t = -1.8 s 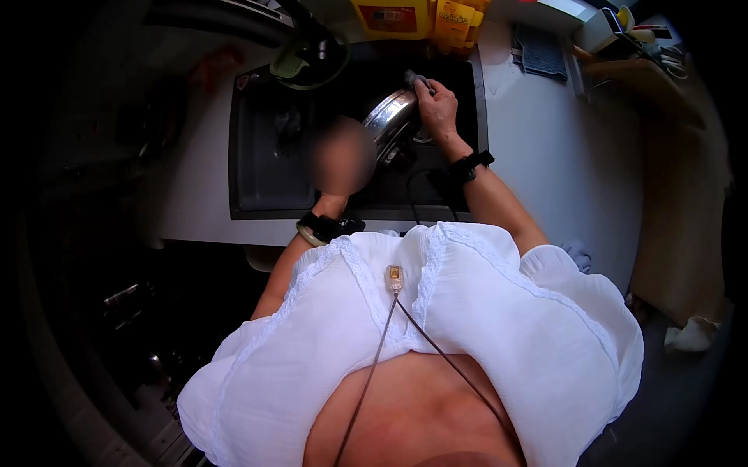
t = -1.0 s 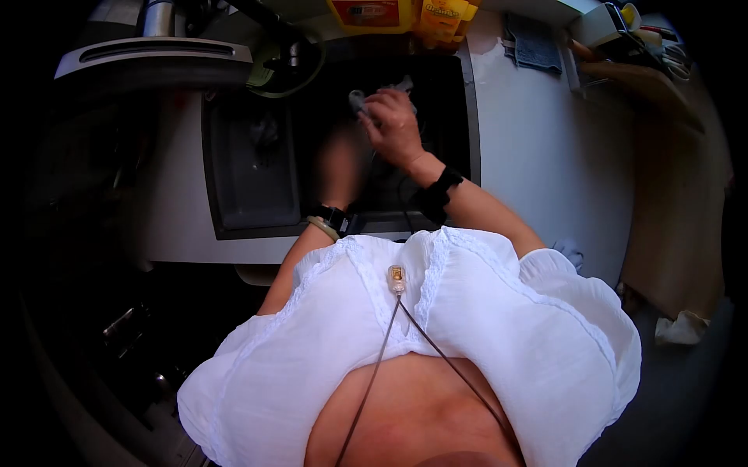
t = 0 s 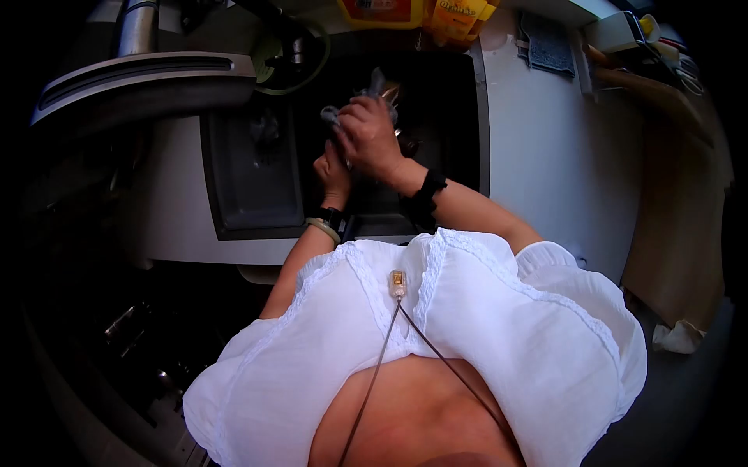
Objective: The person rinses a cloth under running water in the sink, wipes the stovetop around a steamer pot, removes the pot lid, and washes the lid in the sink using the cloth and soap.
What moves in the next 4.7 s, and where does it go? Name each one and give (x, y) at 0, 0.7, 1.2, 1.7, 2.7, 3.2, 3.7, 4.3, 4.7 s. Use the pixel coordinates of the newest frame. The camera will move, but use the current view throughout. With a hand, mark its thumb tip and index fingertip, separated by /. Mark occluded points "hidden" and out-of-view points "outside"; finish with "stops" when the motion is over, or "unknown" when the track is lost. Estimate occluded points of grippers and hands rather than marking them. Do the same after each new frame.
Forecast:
gray dishcloth: (365, 103) (386, 94) (397, 90) (396, 78) (397, 77) (392, 75) (363, 89) (366, 89) (380, 89)
left hand: (340, 145)/(345, 156) (319, 152)/(336, 166) (355, 101)/(348, 118) (344, 121)/(346, 141) (356, 124)/(350, 124) (351, 133)/(349, 125) (355, 135)/(350, 126) (360, 127)/(355, 123) (357, 124)/(353, 120)
right hand: (338, 130)/(339, 120) (411, 85)/(409, 85) (393, 92)/(397, 89) (392, 85)/(393, 83) (391, 81)/(392, 78) (387, 79)/(388, 73) (360, 100)/(358, 92) (366, 100)/(365, 92) (354, 119)/(354, 108)

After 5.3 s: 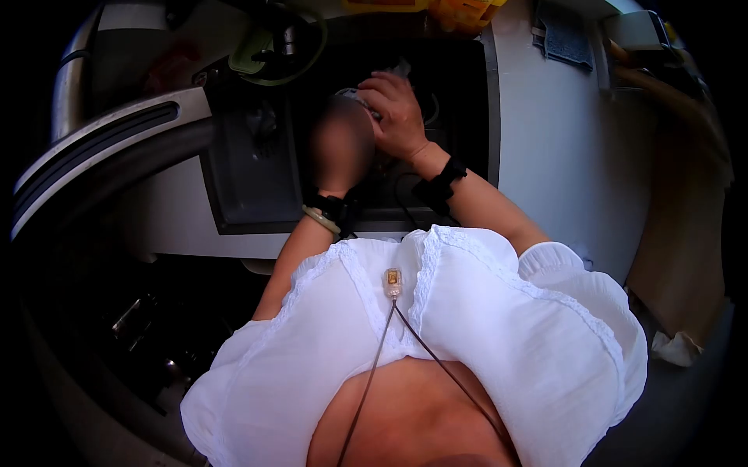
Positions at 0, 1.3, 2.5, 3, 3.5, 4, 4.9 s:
steel pot lid: (379, 138) (378, 116) (386, 137) (385, 144) (387, 156) (389, 151) (389, 161)
gray dishcloth: (376, 85) (411, 67) (399, 86) (391, 100) (389, 110) (406, 117) (402, 113)
left hand: (361, 127)/(358, 120) (332, 138)/(337, 149) (369, 118)/(356, 113) (359, 111)/(362, 125) (364, 115)/(366, 127) (366, 118)/(363, 129) (375, 123)/(368, 129)
right hand: (363, 110)/(362, 98) (413, 60)/(409, 60) (403, 93)/(407, 87) (391, 106)/(395, 97) (377, 123)/(376, 110) (414, 116)/(414, 109) (400, 116)/(401, 109)

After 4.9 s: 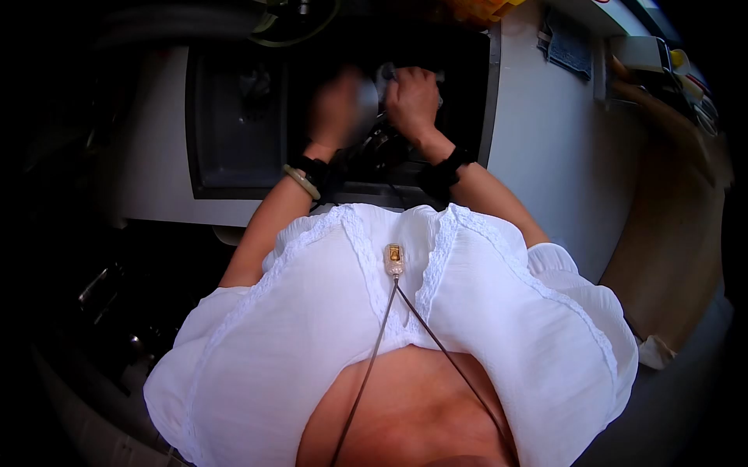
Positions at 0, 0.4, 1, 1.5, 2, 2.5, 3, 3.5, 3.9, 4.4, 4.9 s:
steel pot lid: (376, 126) (387, 118) (394, 139) (374, 117) (379, 118) (387, 103) (392, 94) (397, 114) (396, 120) (398, 114) (380, 107)
gray dishcloth: (397, 78) (411, 77) (434, 116) (388, 63) (385, 55) (391, 47) (424, 60) (426, 91) (405, 95) (460, 101) (389, 64)
left hand: (367, 82)/(358, 91) (353, 86)/(348, 91) (407, 100)/(385, 117) (360, 100)/(357, 94) (371, 90)/(370, 88) (375, 82)/(377, 86) (363, 78)/(360, 99) (358, 100)/(350, 83) (358, 102)/(355, 87) (350, 100)/(335, 86) (347, 88)/(341, 90)
right hand: (394, 81)/(397, 74) (419, 82)/(417, 80) (430, 108)/(419, 104) (370, 87)/(369, 71) (365, 87)/(365, 69) (380, 60)/(384, 43) (430, 51)/(429, 51) (420, 85)/(418, 86) (397, 95)/(399, 93) (466, 102)/(459, 89) (372, 83)/(387, 59)

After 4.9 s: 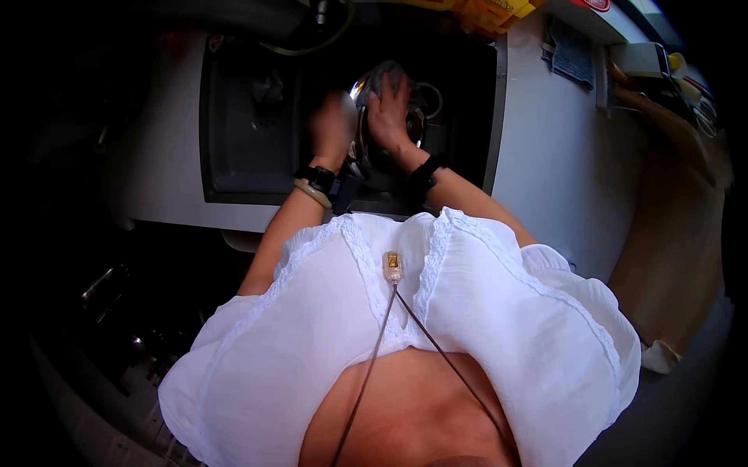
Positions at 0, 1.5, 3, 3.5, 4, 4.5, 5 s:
steel pot lid: (379, 123) (384, 110) (386, 102) (400, 92) (393, 94) (385, 97) (385, 91)
gray dishcloth: (387, 79) (420, 79) (425, 64) (446, 58) (426, 57) (399, 57) (366, 59)
left hand: (346, 104)/(341, 105) (366, 107)/(361, 98) (342, 115)/(339, 104) (351, 101)/(348, 94) (351, 107)/(347, 100) (347, 92)/(347, 115) (348, 100)/(345, 109)
right hand: (370, 99)/(385, 75) (413, 70)/(413, 71) (427, 56)/(417, 64) (441, 56)/(441, 56) (367, 99)/(370, 83) (419, 70)/(420, 61) (364, 86)/(362, 64)

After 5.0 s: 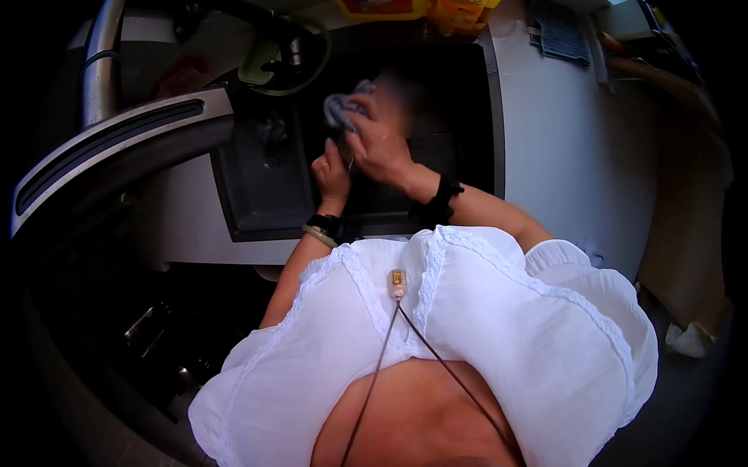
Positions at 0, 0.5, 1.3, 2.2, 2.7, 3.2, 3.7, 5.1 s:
steel pot lid: (376, 130) (375, 124) hidden hidden (383, 123) (387, 129) (391, 134) (412, 138)
gray dishcloth: (348, 107) (402, 75) (372, 105) (341, 118) (357, 106) (372, 95) (462, 98) (547, 218)
left hand: (342, 146)/(343, 152) (331, 143)/(343, 167) (341, 129)/(354, 146) (329, 138)/(344, 156) (335, 135)/(349, 158) (349, 145)/(346, 141) (348, 153)/(347, 143) (379, 145)/(381, 130)
right hand: (353, 135)/(346, 113) (401, 79)/(399, 74) (363, 143)/(353, 120) (346, 137)/(337, 108) (417, 88)/(410, 73) (359, 134)/(344, 115) (448, 98)/(448, 91) (542, 229)/(548, 198)

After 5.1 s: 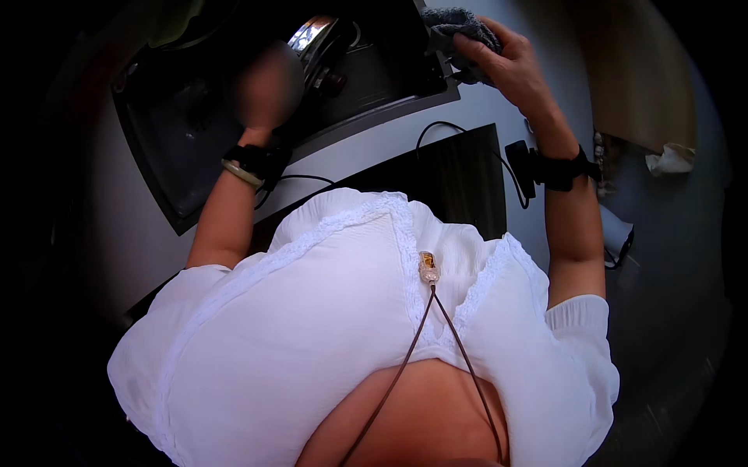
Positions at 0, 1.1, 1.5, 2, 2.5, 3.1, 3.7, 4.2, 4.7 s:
steel pot lid: (313, 56) (318, 58) (304, 58) (298, 70) (285, 65) (292, 58) (291, 62) (283, 84) (278, 61)
gray dishcloth: (460, 40) (346, 36) (341, 18) (316, 30) (272, 60) (311, 12) (326, 20) (291, 27) (294, 17)
left hand: (284, 73)/(282, 57) (294, 71)/(292, 60) (285, 74)/(284, 68) (277, 86)/(273, 82) (269, 84)/(266, 79) (269, 83)/(263, 73) (261, 90)/(255, 80) (269, 75)/(256, 70) (246, 51)/(268, 76)
right hand: (459, 44)/(454, 29) (337, 56)/(344, 32) (335, 24)/(342, 14) (314, 34)/(313, 26) (281, 73)/(268, 57) (308, 18)/(309, 20) (322, 19)/(323, 22) (295, 36)/(289, 23) (291, 21)/(292, 10)

